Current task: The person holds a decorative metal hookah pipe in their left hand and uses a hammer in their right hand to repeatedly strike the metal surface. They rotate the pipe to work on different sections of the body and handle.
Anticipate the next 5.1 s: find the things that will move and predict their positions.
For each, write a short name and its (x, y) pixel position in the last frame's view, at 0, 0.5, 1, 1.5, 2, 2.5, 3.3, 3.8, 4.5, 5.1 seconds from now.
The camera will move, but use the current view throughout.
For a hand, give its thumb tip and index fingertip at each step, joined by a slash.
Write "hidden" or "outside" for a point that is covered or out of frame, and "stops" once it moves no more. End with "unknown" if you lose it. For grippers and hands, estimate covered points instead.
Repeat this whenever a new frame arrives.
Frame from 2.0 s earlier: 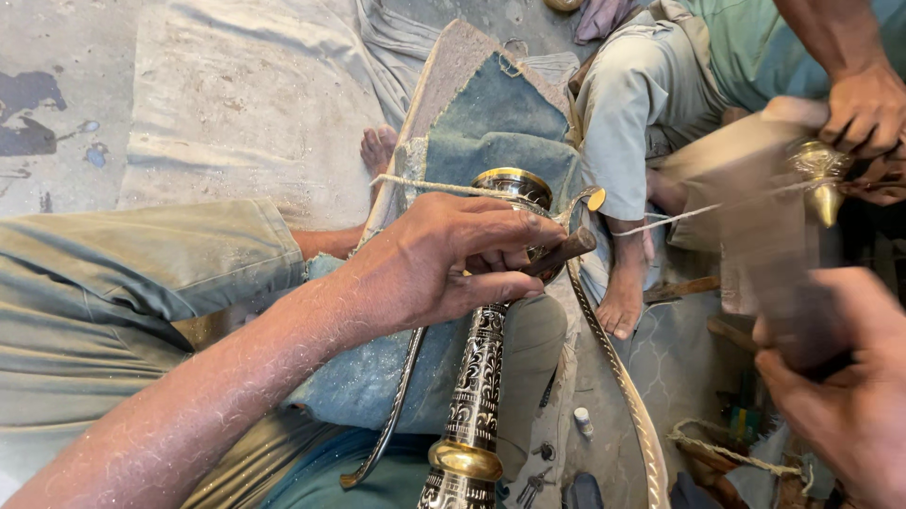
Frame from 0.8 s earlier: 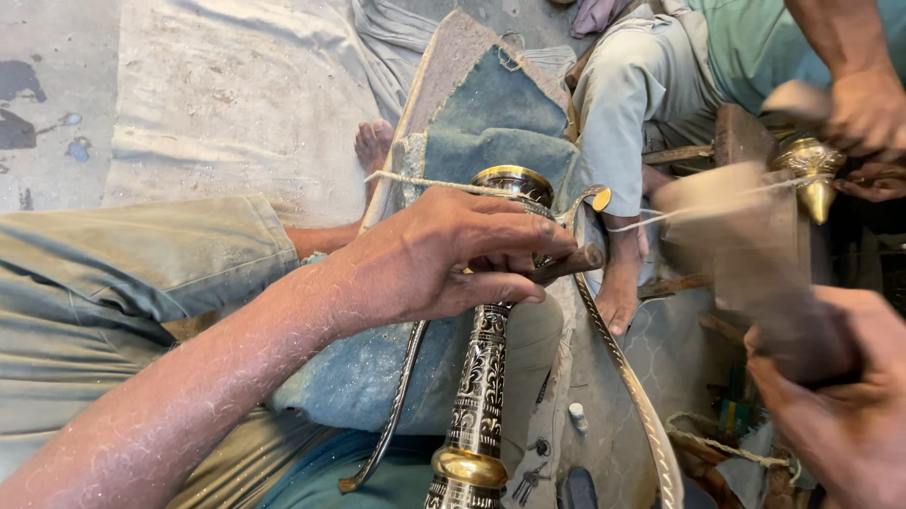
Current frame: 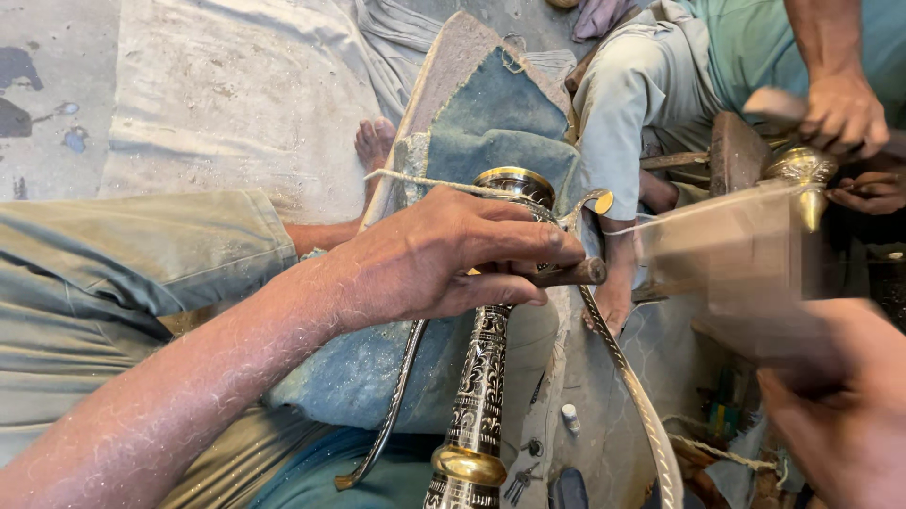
wooden mallet stick: (750, 290) (702, 297) (816, 338) (703, 408) (575, 352) (530, 383) (526, 384) (495, 381) (526, 385) (503, 392)
small steel chisel: (566, 274) (551, 276) (560, 262) (554, 233) (582, 316) (570, 310) (564, 313) (558, 315) (551, 321) (554, 321)
left hand: (532, 307)/(578, 255) (526, 300)/(568, 251) (533, 298)/(566, 244) (538, 257)/(565, 219) (576, 323)/(579, 317) (557, 324)/(567, 306) (555, 327)/(565, 311) (552, 323)/(561, 312) (542, 329)/(555, 320) (548, 329)/(560, 323)
right hand: (746, 360)/(753, 326) (738, 351)/(758, 309) (774, 307)/(833, 284) (566, 381)/(611, 359) (506, 410)/(520, 396) (491, 444)/(507, 422) (501, 438)/(518, 410) (482, 438)/(500, 417) (492, 427)/(510, 417) (485, 438)/(506, 424)

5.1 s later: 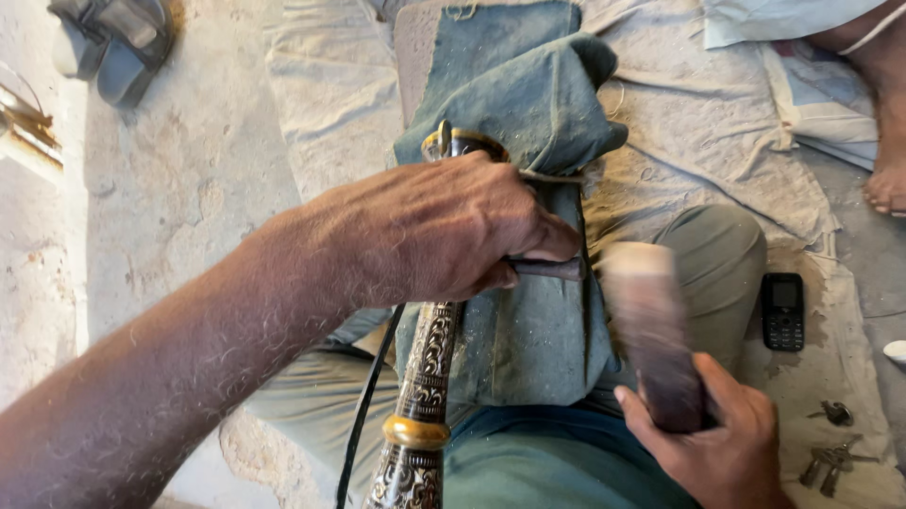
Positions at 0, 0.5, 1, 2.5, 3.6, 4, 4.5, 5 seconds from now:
wooden mallet stick: (655, 339) (652, 325) (697, 321) (711, 187) (810, 101) (898, 65) (803, 157) (755, 197)
small steel chisel: (542, 267) (544, 263) (541, 244) (438, 228) (444, 226) (448, 233) (453, 240) (443, 249)
left hand: (521, 285)/(570, 260) (523, 289)/(573, 264) (541, 255)/(566, 233) (436, 269)/(436, 210) (435, 271)/(446, 202) (436, 275)/(455, 208) (436, 280)/(452, 213) (423, 285)/(444, 217)
right hand: (635, 402)/(666, 382) (650, 398)/(677, 376) (648, 377)/(669, 356) (782, 277)/(795, 198) (804, 265)/(793, 197) (790, 278)/(804, 197) (794, 270)/(812, 204) (846, 292)/(863, 215)

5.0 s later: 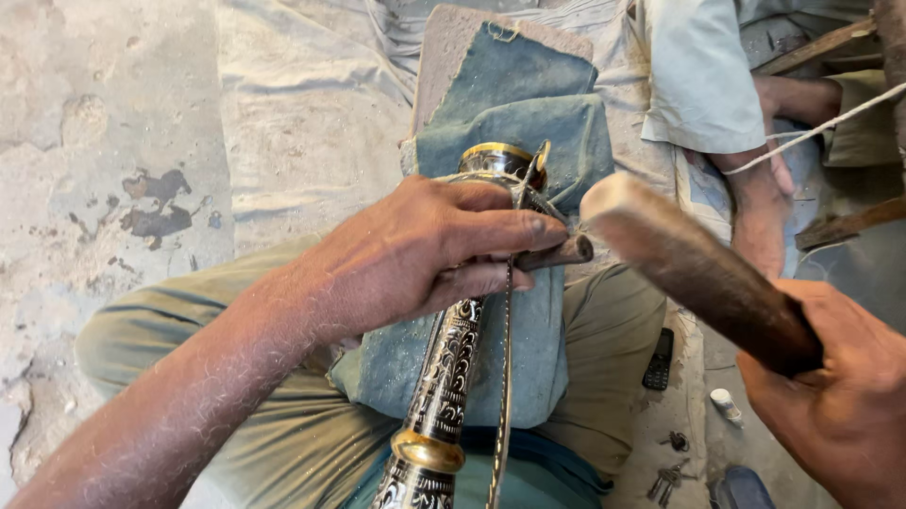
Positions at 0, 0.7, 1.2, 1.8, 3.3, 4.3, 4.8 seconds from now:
wooden mallet stick: (704, 276) (719, 276) (864, 262) (886, 303) outside outside (882, 94)
small steel chisel: (552, 254) (552, 259) (555, 263) (553, 233) (440, 189) (432, 183) (436, 172)
left hand: (523, 282)/(557, 227) (525, 285)/(567, 234) (530, 283)/(576, 230) (526, 266)/(562, 209) (469, 225)/(441, 208) (462, 220)/(433, 178) (462, 215)/(444, 163)
right hand: (749, 350)/(769, 302) (762, 346)/(792, 300) (770, 325)/(788, 315) (767, 310)/(804, 304) (789, 240)/(814, 206) (762, 102)/(711, 45) outside/(828, 1)

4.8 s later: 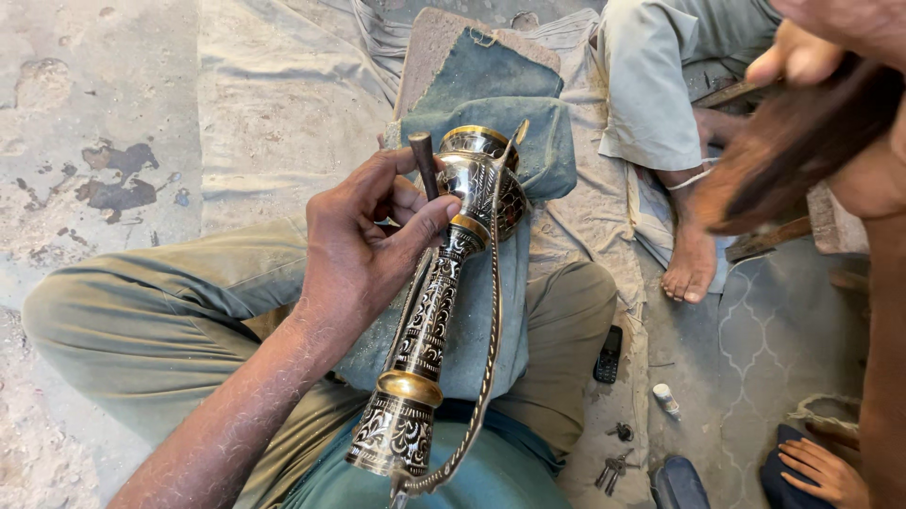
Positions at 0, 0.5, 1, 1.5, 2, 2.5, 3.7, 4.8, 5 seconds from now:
engraved metal ewer-shaped hookah pipe: (437, 290) (437, 290) (471, 332) (452, 308) (459, 347) (467, 359) (447, 347) (399, 353) (404, 357)
wooden mallet stick: (793, 141) (689, 78) (555, 390) hidden hidden hidden hidden hidden hidden
small steel chisel: (428, 170) (400, 165) outside (116, 388) (228, 427) (289, 467) (294, 342) (391, 208) (390, 204)
white rope loop: (477, 156) (477, 156) (477, 156) (477, 156) (477, 156) (477, 156) (477, 156) (449, 216) (457, 221)
left hand: (449, 211)/(436, 162) (429, 218)/(415, 168) (472, 487)/(436, 492) (99, 442)/(222, 452) (230, 449)/(265, 426) (310, 471)/(320, 485) (310, 365)/(324, 356) (393, 204)/(408, 190) (387, 207)/(407, 193)
right hand: (779, 59)/(757, 65) (658, 169)/(682, 108) (545, 407)/(563, 362) (492, 406)/(454, 362) (538, 458)/(527, 384) (541, 447)/(530, 379) (554, 436)/(542, 372) (496, 440)/(478, 386) (502, 443)/(478, 393)

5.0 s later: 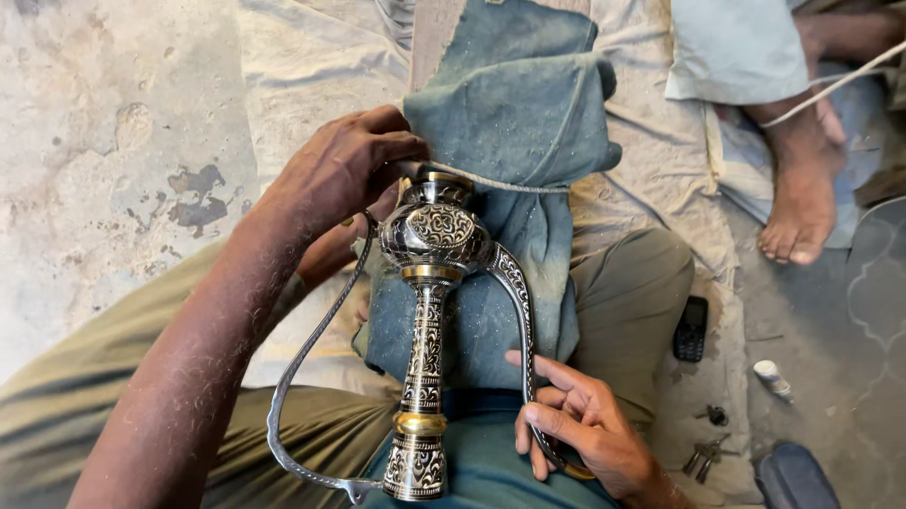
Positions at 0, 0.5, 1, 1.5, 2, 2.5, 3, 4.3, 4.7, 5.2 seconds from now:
engraved metal ewer-shaped hookah pipe: (429, 322) (425, 314) (386, 323) stops
wooden mallet stick: hidden hidden hidden hidden (591, 271) (635, 238) (634, 309) (633, 165) (599, 191) (578, 176)
small steel chisel: (408, 168) (386, 201) (357, 244) (364, 268) (379, 262) (334, 194) (376, 258) (360, 253) stops
white rope loop: (488, 181) (474, 191) (302, 245) stops
left hand: (405, 172)/(425, 155) (395, 188)/(402, 177) (363, 265)/(371, 229) (360, 299)/(370, 245) (371, 295)/(384, 243) (347, 242)/(341, 184) (367, 295)/(373, 252) (361, 291)/(362, 233) stops
right hand: (531, 407)/(510, 357) (535, 403)/(512, 369) (547, 291)/(533, 267) (582, 292)/(576, 266) (534, 329)/(565, 214) (586, 354)/(605, 237) (593, 345)/(590, 237) (614, 291)/(611, 226) (611, 290)/(609, 255) (595, 299)/(573, 220)

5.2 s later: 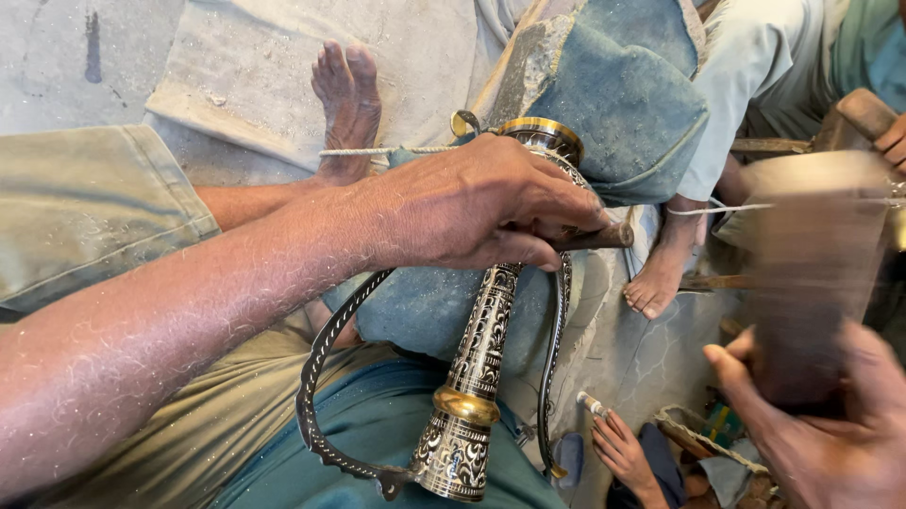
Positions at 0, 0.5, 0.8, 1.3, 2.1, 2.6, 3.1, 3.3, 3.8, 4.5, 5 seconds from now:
wooden mallet stick: (807, 283) (770, 290) (856, 276) (791, 289) (851, 282) (729, 403) (685, 299) (684, 325) (587, 315) (657, 315) (666, 322)
small steel chisel: (590, 238) (595, 240) (602, 242) (595, 238) (592, 237) (484, 33) (622, 257) (615, 258) (623, 260) (605, 256) (614, 256)
left hand: (553, 273)/(607, 218) (561, 275)/(605, 222) (558, 277)/(600, 233) (558, 274)/(612, 219) (547, 272)/(581, 224) (483, 107)/(485, 51) (593, 272)/(641, 241) (584, 271)/(630, 244) (597, 277)/(635, 245) (572, 270)/(616, 245) (584, 270)/(630, 244)
right hand: (739, 371)/(774, 310) (739, 356)/(758, 323) (743, 362)/(757, 326) (730, 358)/(758, 325) (726, 354)/(763, 303) (610, 343)/(665, 332) (581, 365)/(604, 339) (580, 374)/(605, 339) (560, 372)/(580, 350) (605, 346)/(617, 335) (584, 351)/(599, 346)

